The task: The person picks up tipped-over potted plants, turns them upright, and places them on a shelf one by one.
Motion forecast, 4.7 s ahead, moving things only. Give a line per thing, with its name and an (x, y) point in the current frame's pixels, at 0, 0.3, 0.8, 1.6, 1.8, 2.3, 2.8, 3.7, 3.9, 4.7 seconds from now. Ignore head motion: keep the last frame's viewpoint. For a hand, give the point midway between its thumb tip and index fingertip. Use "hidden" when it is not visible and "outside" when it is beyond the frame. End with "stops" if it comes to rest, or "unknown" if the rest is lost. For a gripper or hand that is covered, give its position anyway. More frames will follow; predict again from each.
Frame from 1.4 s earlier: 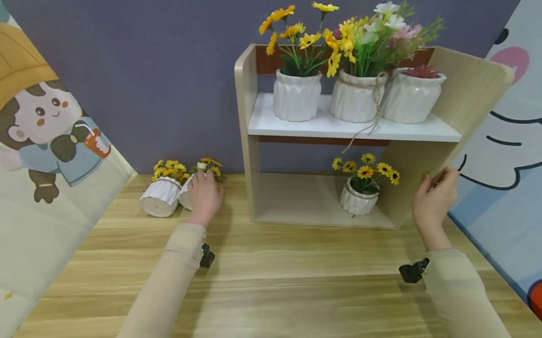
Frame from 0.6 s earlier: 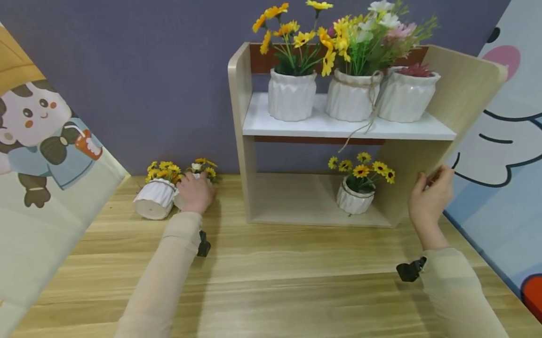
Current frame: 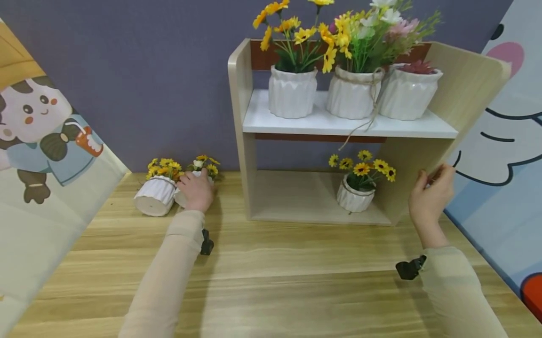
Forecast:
white pot with yellow daisies and a pink flower: (191, 186) (190, 185) (195, 185) (202, 187) (204, 187) (202, 190) (201, 187) (194, 195) (194, 196) (200, 202)
left hand: (210, 177) (208, 176) (203, 178) (205, 190) (206, 193) (199, 191) (209, 194) (192, 194) (191, 193) (198, 196)

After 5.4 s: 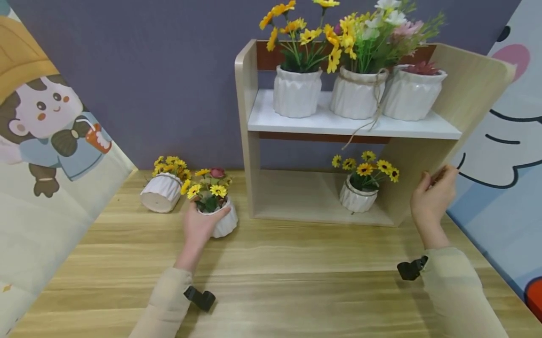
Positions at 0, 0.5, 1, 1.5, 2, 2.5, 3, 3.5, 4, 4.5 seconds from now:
white pot with yellow daisies and a pink flower: (216, 208) (226, 217) (242, 223) (265, 222) (291, 218) (295, 206) (301, 200) (314, 196) (322, 194) (326, 189)
left hand: (215, 204) (227, 215) (246, 222) (271, 223) (296, 220) (299, 205) (305, 199) (318, 195) (324, 191) (327, 185)

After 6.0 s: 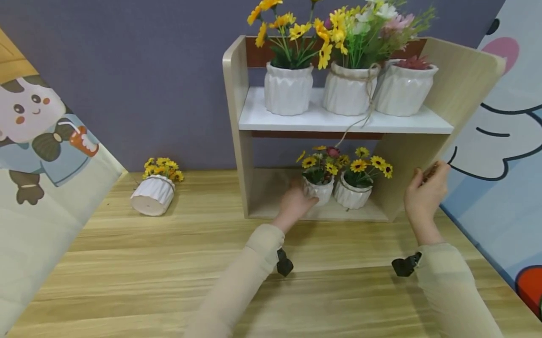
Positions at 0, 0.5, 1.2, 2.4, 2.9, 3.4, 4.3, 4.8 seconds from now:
left hand: (311, 188) (301, 193) (293, 204) (254, 221) (231, 216) (217, 209) (194, 188) (175, 188)
right hand: (433, 164) (433, 164) (432, 165) (434, 156) (440, 145) (441, 140) (446, 144) (446, 145)

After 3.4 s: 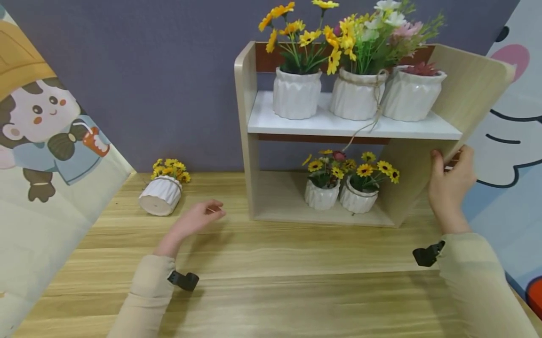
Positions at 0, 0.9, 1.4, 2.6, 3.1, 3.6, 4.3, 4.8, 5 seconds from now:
left hand: (224, 210) (201, 189) (183, 188) (172, 185) (170, 189) (158, 192) (163, 195) stops

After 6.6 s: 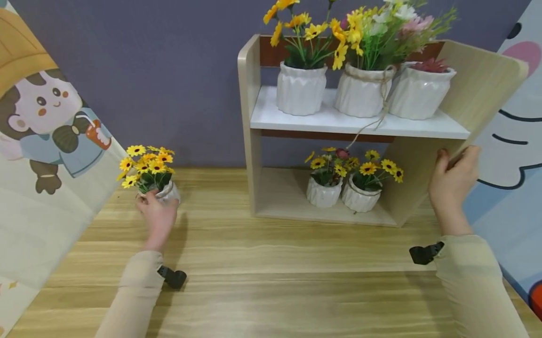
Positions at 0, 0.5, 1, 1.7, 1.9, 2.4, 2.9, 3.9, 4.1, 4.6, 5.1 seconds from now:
white pot with yellow daisies: (158, 189) (166, 190) (167, 190) (168, 193) (168, 192) (169, 194) (177, 198) (212, 205) (218, 207) (242, 212) (262, 214)
left hand: (164, 197) (167, 193) (168, 190) (165, 191) (163, 190) (167, 190) (176, 195) (210, 202) (217, 204) (241, 209) (261, 211)

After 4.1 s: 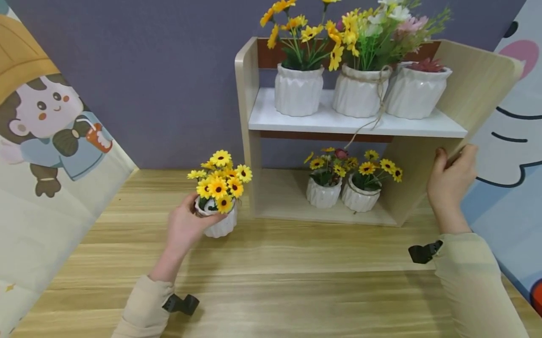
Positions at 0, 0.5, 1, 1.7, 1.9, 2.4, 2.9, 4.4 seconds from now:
white pot with yellow daisies: (218, 207) (242, 213) (261, 214) (285, 207) (286, 204) (286, 198) (287, 189) (288, 183)
left hand: (217, 204) (240, 209) (260, 212) (286, 205) (287, 202) (289, 198) (292, 187) (288, 181)

